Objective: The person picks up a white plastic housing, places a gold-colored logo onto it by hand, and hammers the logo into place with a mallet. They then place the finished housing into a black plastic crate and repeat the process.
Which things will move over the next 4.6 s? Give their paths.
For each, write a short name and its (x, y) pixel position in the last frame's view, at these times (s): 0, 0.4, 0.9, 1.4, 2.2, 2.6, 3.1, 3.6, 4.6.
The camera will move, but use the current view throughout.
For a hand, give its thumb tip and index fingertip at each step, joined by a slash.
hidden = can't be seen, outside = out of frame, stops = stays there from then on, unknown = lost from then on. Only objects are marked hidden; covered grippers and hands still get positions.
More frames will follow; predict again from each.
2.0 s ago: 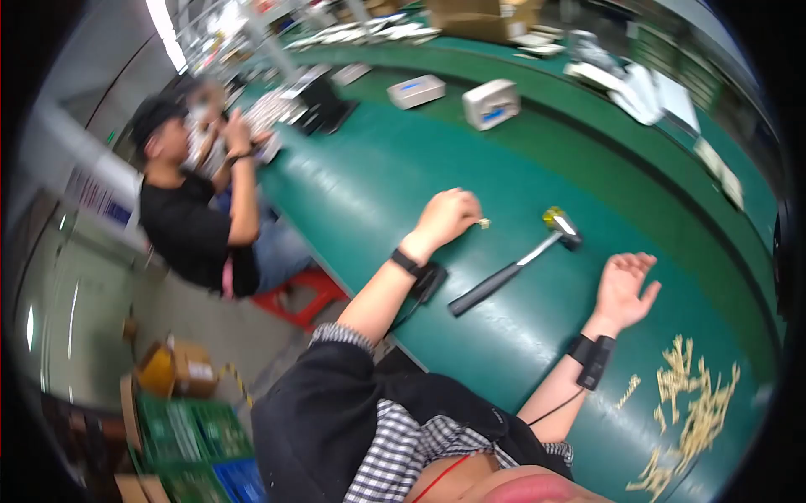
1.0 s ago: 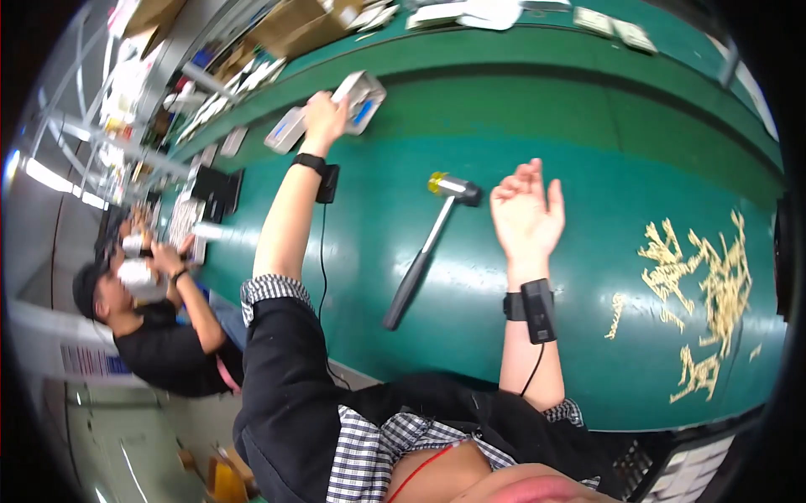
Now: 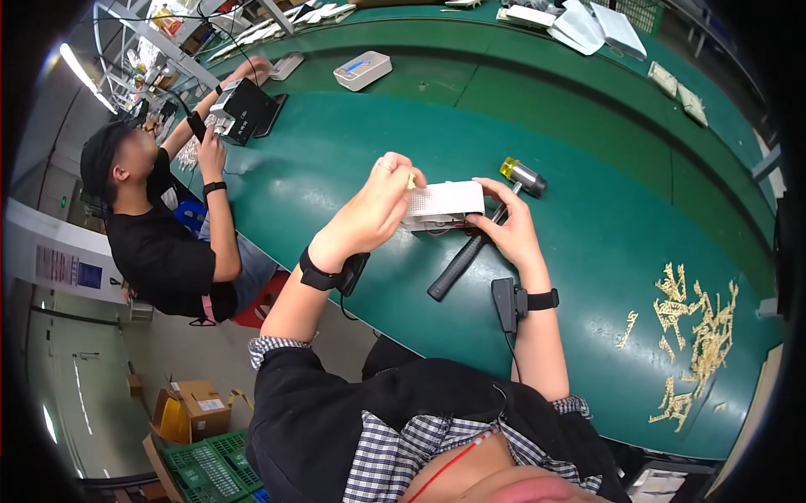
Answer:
mallet with yellow and black head: (485, 234) (485, 234) (485, 234) (485, 234) (485, 234) (486, 228) (465, 176) (443, 149) (434, 147)
white plastic housing: (443, 205) (451, 204) (455, 202) (459, 201) (458, 203) (573, 136) (587, 155) (532, 161) (524, 166)
gold script logo: (412, 181) (436, 191) (446, 193) (450, 193) hidden hidden (580, 144) (516, 142) (511, 145)
left hand: (413, 200)/(422, 175) (426, 196)/(451, 154) (431, 193)/(442, 185) (429, 195)/(446, 189) (442, 242)/(453, 187) (463, 263)/(455, 240) (445, 210)/(452, 218) (434, 197)/(447, 223) (425, 189)/(426, 214)
right hand: (470, 217)/(475, 181) (467, 216)/(476, 181) (470, 215)/(477, 183) (471, 214)/(478, 182) (469, 216)/(472, 181) (571, 178)/(595, 163) (589, 186)/(613, 177) (540, 189)/(560, 167) (538, 192)/(558, 170)

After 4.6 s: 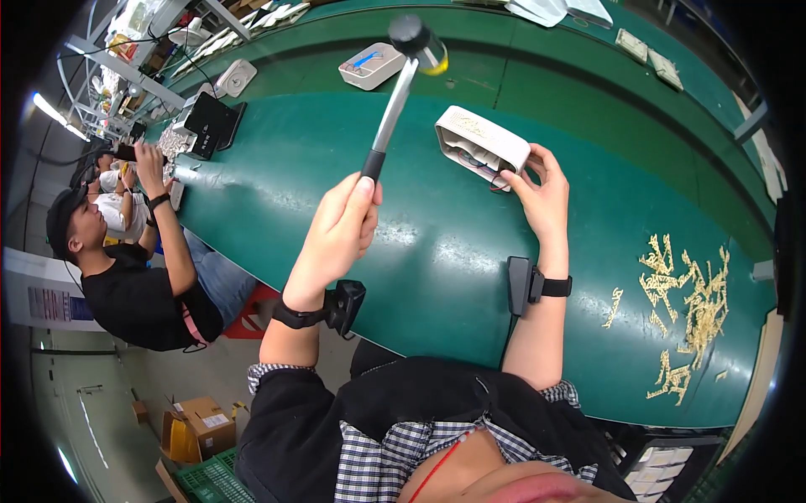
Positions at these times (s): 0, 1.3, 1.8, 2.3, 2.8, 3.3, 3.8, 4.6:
mallet with yellow and black head: (382, 141) (416, 151) (396, 178) (397, 181) (390, 173) (377, 170) (378, 169) (371, 156)
white plastic housing: (482, 147) (494, 142) (484, 141) (497, 190) outside outside stops
left hand: (377, 186)/(383, 211) (398, 169)/(404, 197) (385, 186)/(393, 201) (383, 189)/(392, 203) (377, 183)/(388, 194) (369, 175)/(379, 184) (368, 175)/(378, 185) (361, 160)/(372, 171)
right hand: (503, 172)/(523, 146) (519, 162)/(537, 139) (510, 161)/(531, 133) (516, 219)/(521, 195) outside outside outside outside

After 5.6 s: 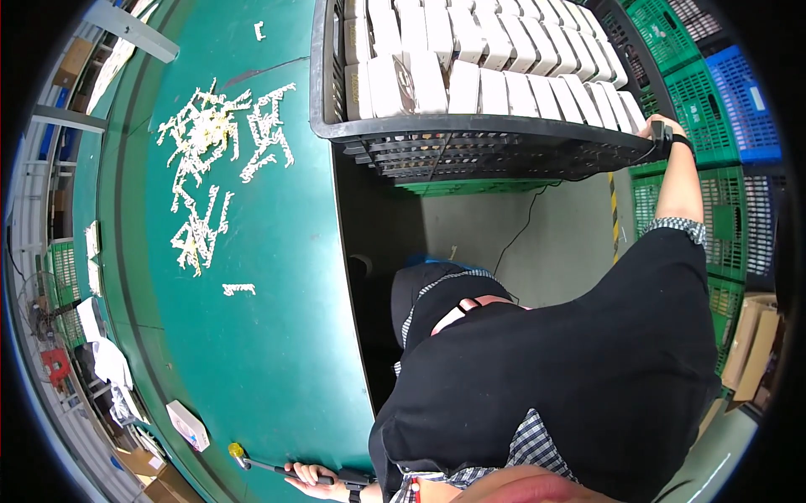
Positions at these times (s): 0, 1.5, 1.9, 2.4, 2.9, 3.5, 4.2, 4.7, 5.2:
mallet with yellow and black head: (278, 469) (295, 477) (304, 480) (302, 482) (295, 474) (264, 467) (281, 466) (292, 471) (291, 467)
flat brown cardboard sheet: outside outside outside outside outside outside outside (169, 13) (129, 20)
left hand: (283, 477)/(285, 468) (299, 482)/(306, 470) (308, 490)/(309, 476) (307, 490)/(308, 477) (303, 481)/(314, 474) (292, 472)/(307, 476) (291, 474)/(299, 467) (303, 479)/(299, 466) (304, 477)/(299, 464)
right hand: (640, 133)/(643, 135) outside outside outside outside (240, 3)/(242, 1) (265, 20)/outside (263, 14)/(258, 2) outside

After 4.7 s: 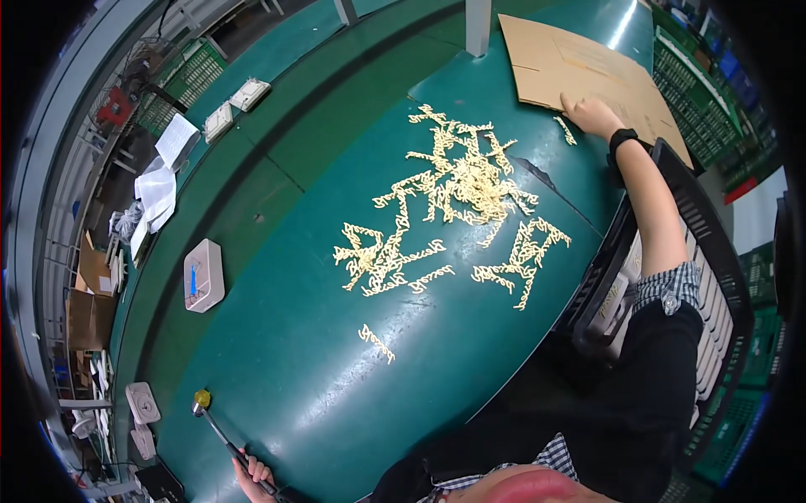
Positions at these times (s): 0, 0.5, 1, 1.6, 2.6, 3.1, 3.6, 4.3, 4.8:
flat brown cardboard sheet: (594, 78) (612, 73) (642, 104) (626, 117) (712, 296) (718, 400) (712, 356) (708, 414) (677, 351)
right hand: (569, 114)/(573, 98) (594, 91)/(591, 80) (579, 85)/(586, 74) (610, 167)/(607, 115) unknown

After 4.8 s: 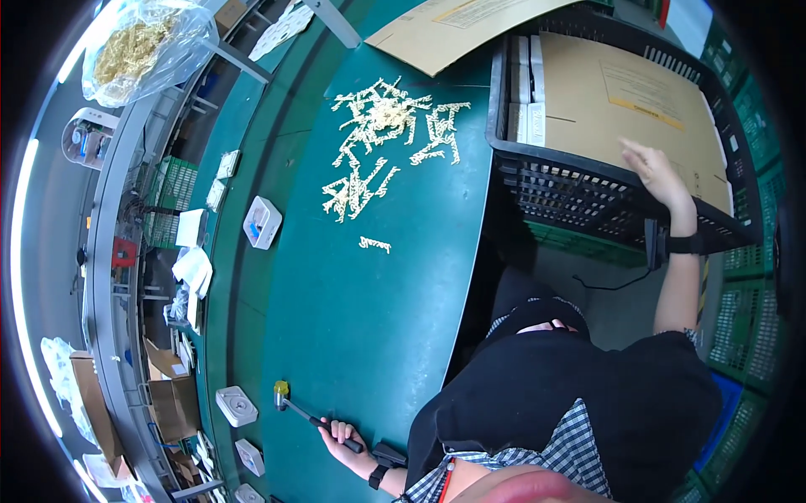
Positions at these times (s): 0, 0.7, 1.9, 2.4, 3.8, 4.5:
mallet with yellow and black head: (311, 419) (314, 406) (325, 438) stops
white plastic housing: (262, 223) (262, 223) (336, 352) (372, 376) (371, 360) (335, 387)
gold script logo: (374, 244) (374, 244) (374, 244) (374, 244) (383, 250) (354, 386)
left hand: (317, 428)/(323, 419) (326, 415)/(330, 408) (328, 407)/(282, 391) (379, 398)/(352, 386) (405, 369)/(349, 346) (361, 396)/(348, 385)
right hand: (628, 152)/(626, 141) (545, 102)/(543, 80) (330, 333)/(332, 340) (382, 341)/(359, 314) (396, 246)/(387, 238) (370, 388)/(343, 383)

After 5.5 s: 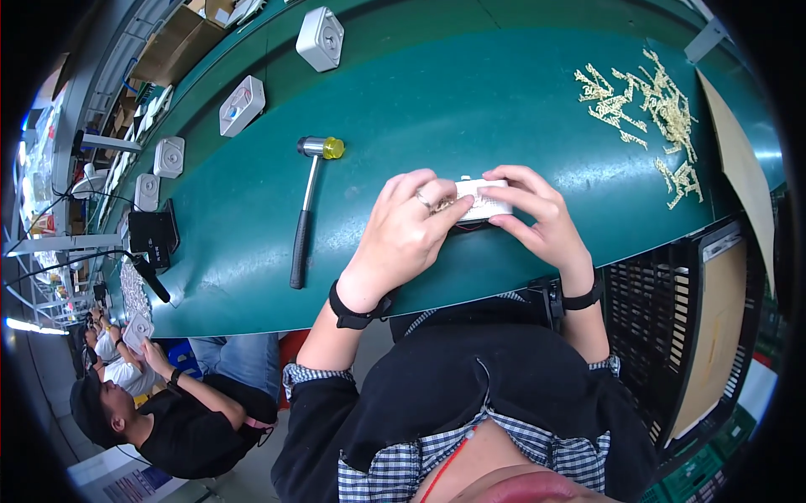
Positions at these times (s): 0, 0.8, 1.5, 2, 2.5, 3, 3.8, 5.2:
mallet with yellow and black head: (305, 210) (323, 209) (367, 218) (384, 242) (363, 214) (327, 178) (316, 179) (347, 183)
white plastic housing: (476, 201) (472, 161) (470, 161) (478, 166) (491, 171) (726, 304) (738, 251) hidden
gold script logo: (451, 204) (466, 151) (463, 154) (471, 158) (481, 164) (717, 303) hidden hidden
flat brown cardboard sheet: (743, 170) (743, 170) (743, 170) (743, 170) (743, 170) (743, 170) (743, 170) (750, 135)
left hand: (446, 217)/(471, 201) (325, 230)/(334, 209) (357, 258)/(347, 206) (391, 275)/(386, 223) (372, 251)/(371, 207) (335, 198)/(326, 174) (324, 202)/(314, 180) (349, 213)/(336, 185)
right hand: (495, 220)/(487, 193) (501, 194)/(511, 149) (502, 198)/(512, 158) (494, 200)/(508, 158) (514, 213)/(530, 172) (725, 334)/(734, 323) (733, 262)/(747, 261) (720, 137)/(726, 142)

